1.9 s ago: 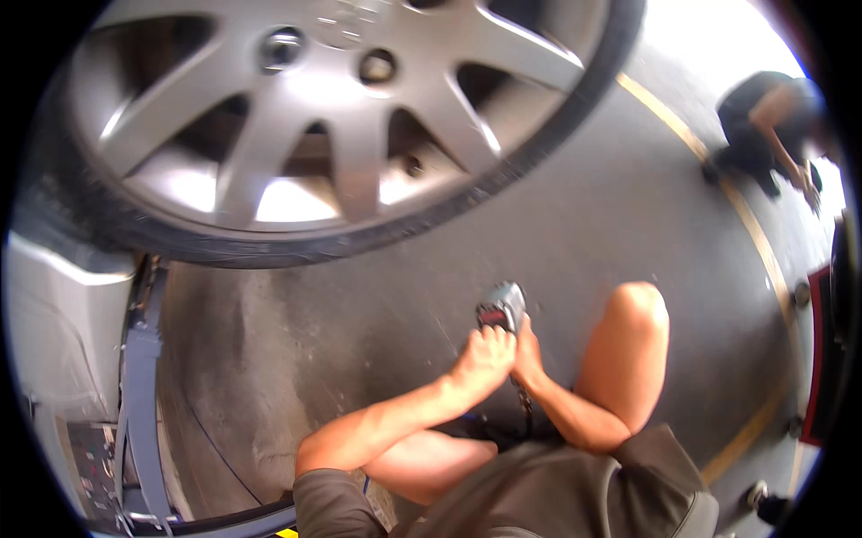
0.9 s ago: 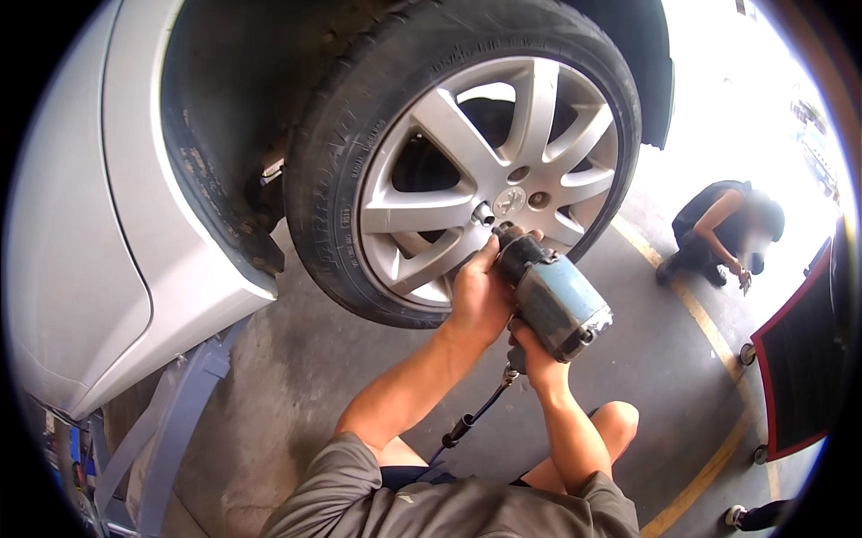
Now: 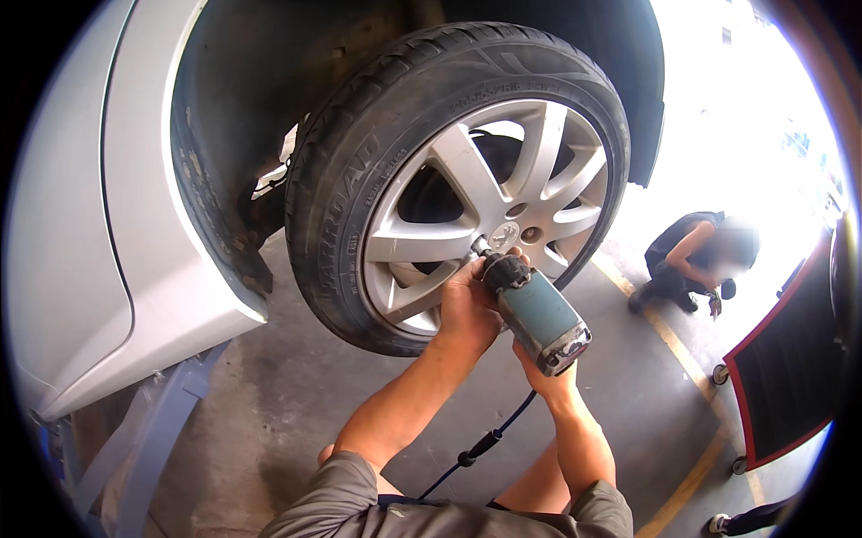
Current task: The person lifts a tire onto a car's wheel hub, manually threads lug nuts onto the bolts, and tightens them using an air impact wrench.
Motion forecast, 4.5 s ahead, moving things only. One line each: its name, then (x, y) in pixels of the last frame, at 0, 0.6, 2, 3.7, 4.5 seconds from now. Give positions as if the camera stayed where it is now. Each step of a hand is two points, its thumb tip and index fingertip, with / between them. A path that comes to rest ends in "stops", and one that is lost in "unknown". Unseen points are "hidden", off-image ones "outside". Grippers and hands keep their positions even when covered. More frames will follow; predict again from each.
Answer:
blue-grey air impact wrench: (536, 313) (539, 316) (564, 345) (541, 331) (541, 329)
chrome lug socket: (482, 246) (482, 247) (523, 263) (499, 267) (497, 266)
left hand: (483, 261)/(514, 250) (482, 257)/(516, 245) (518, 274)/(544, 274) (497, 275)/(518, 277) (494, 270)/(519, 274)
right hand: (517, 343)/(521, 318) (517, 345)/(517, 322) (527, 358)/(538, 329) (513, 364)/(517, 335) (514, 361)/(518, 335)

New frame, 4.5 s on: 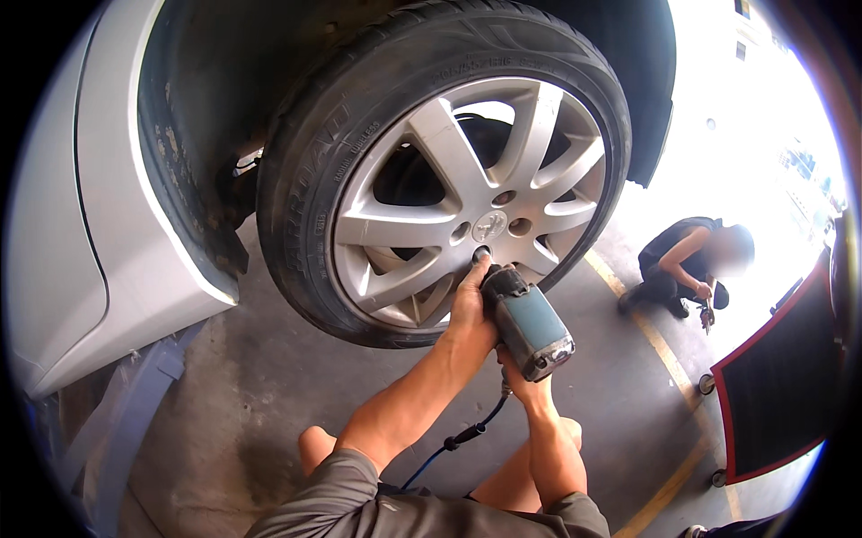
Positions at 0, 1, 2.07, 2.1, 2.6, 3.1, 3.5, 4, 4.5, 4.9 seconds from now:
blue-grey air impact wrench: (527, 324) (564, 293) (589, 263) (589, 262) (583, 266) (577, 260) (575, 258) (571, 342) (511, 391) (508, 394)
chrome lug socket: (483, 256) (506, 209) hidden hidden hidden hidden hidden (534, 253) (495, 313) (499, 326)
blue air hose with black coupling: (466, 436) (458, 440) (447, 447) (446, 448) (453, 438) (450, 439) (462, 441) (465, 429) hidden hidden
left hand: (481, 259)/(506, 265) (507, 226)/(539, 225) (524, 197)/(552, 202) (523, 198)/(550, 203) (519, 201)/(545, 201) (514, 203)/(544, 199) (509, 200)/(543, 196) (518, 264)/(548, 270) (496, 298)/(527, 308) (503, 313)/(526, 324)
right hand: (496, 356)/(502, 328) (524, 331)/(526, 311) (541, 293)/(543, 289) (543, 293)/(545, 290) (548, 302)/(548, 289) (533, 293)/(538, 280) (530, 292)/(533, 278) (521, 356)/(542, 323) (491, 385)/(501, 366) (489, 393)/(495, 382)

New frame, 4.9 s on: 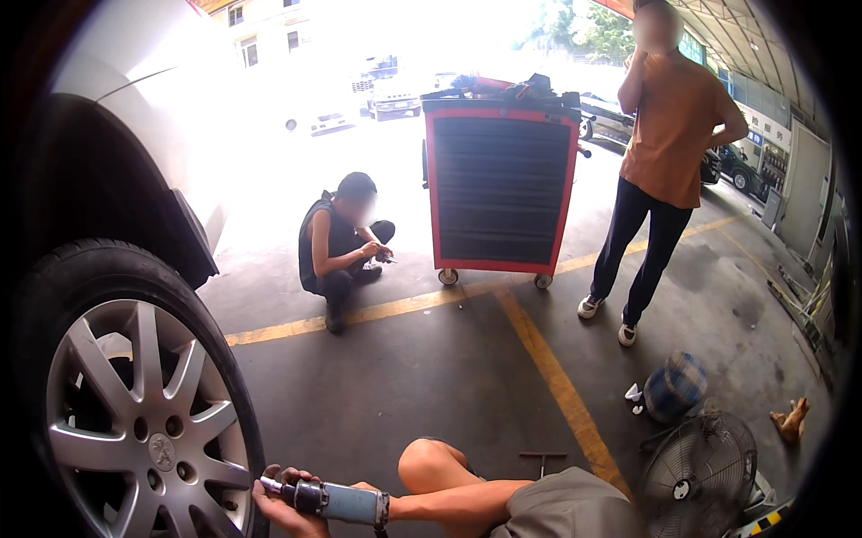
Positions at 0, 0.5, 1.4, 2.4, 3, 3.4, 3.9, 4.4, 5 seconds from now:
blue-grey air impact wrench: (342, 503) (352, 505) (354, 504) (278, 478) (263, 479) (260, 479) (258, 484) (263, 442) (200, 447)
chrome lug socket: (271, 484) (280, 483) (283, 482) (198, 475) (196, 476) (194, 474) (193, 475) (173, 434) hidden
left hand: (255, 480)/(273, 466) (264, 479)/(282, 468) (266, 477)/(288, 464) outside unknown
right hand: (340, 514)/(330, 504) (350, 519)/(340, 510) (342, 512)/(333, 500) (291, 516)/(275, 502) (274, 519)/(261, 502) (271, 513)/(257, 496) (264, 513)/(252, 494) (264, 492)/(256, 479) (216, 486)/(211, 467)

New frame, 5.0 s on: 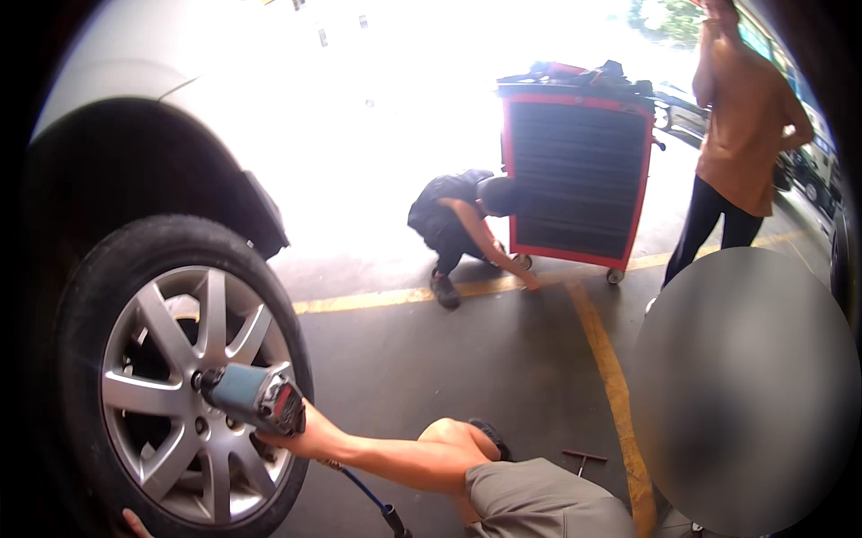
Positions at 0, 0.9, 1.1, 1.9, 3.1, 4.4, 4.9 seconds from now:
blue-grey air impact wrench: (253, 398) (243, 401) (252, 375) (271, 377) (272, 396) (270, 373) (321, 381)
chrome lug socket: hidden hidden hidden (204, 375) (203, 382) (208, 374) (240, 378)
blue air hose with black coupling: (393, 519) (410, 524) (406, 527) outside (353, 512) (364, 518) (378, 518)
left hand: (119, 507)/(103, 504) (125, 503)/(101, 493) (124, 503)/(103, 496) (134, 492)/(113, 500) (133, 527)/(112, 525) (119, 468)/(93, 490) (117, 470)/(92, 491)
right hand: (260, 434)/(260, 417) (258, 431)/(258, 413) (260, 420)/(259, 410) (260, 420)/(262, 421) (277, 435)/(264, 415) (269, 417)/(268, 404) (315, 424)/(307, 410)

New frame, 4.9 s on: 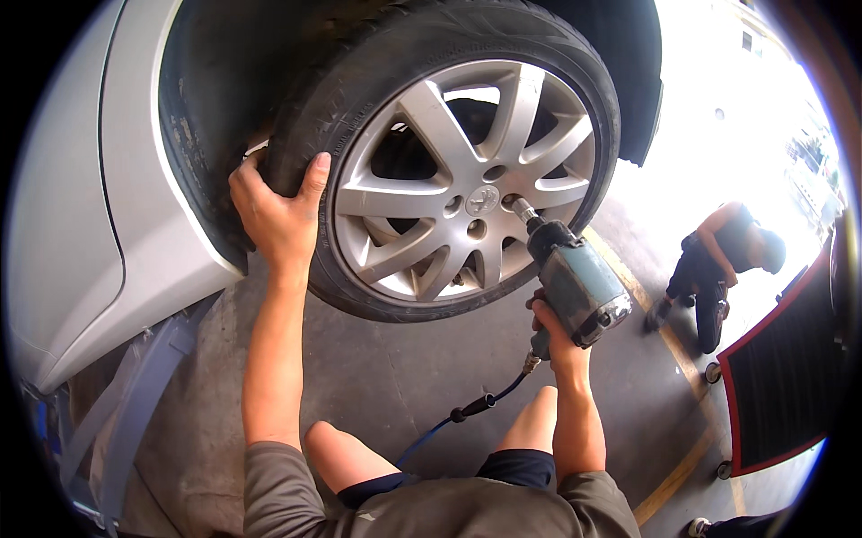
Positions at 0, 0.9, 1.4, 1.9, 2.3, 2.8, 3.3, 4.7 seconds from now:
blue-grey air impact wrench: (578, 282) (545, 274) (563, 266) (555, 262) (552, 263) (521, 284) (504, 270) (512, 395)
chrome lug socket: (523, 208) (510, 207) (512, 206) (510, 205) (510, 205) (460, 214) (457, 208) (446, 331)
blue air hose with black coupling: (474, 408) (453, 392) (487, 411) (500, 409) (497, 399) (467, 402) (468, 400) (444, 423)
left hand: (327, 157)/(266, 149) (319, 158)/(258, 153) (313, 155)/(257, 154) (310, 154)/(257, 155) (308, 154)/(254, 158) (324, 158)/(262, 154) (333, 159)/(269, 153) (417, 314)/(430, 311)
right hand: (535, 303)/(540, 286) (503, 294)/(504, 283) (524, 287)/(526, 276) (520, 282)/(522, 278) (518, 280)/(523, 272) (487, 310)/(493, 293) (471, 294)/(475, 277) (483, 384)/(488, 367)

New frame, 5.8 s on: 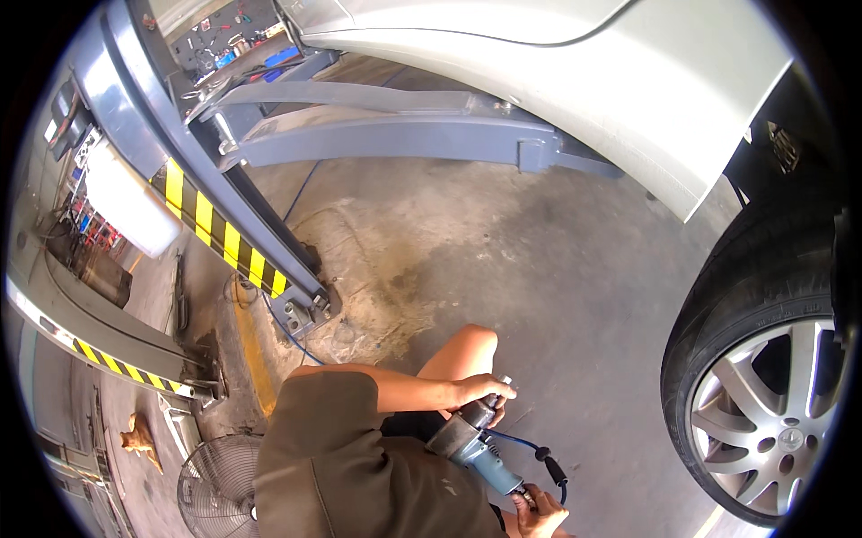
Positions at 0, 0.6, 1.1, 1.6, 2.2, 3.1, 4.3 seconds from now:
blue-grey air impact wrench: (469, 440) (489, 415) (547, 466) hidden hidden hidden hidden
chrome lug socket: (504, 383) (512, 359) (576, 404) hidden hidden hidden hidden
left hand: (517, 394)/(500, 407) (521, 380)/(508, 380) (576, 428)/(560, 427) unknown
right hand: (518, 494)/(528, 483) (546, 474)/(549, 474) (505, 494)/(555, 489) unknown

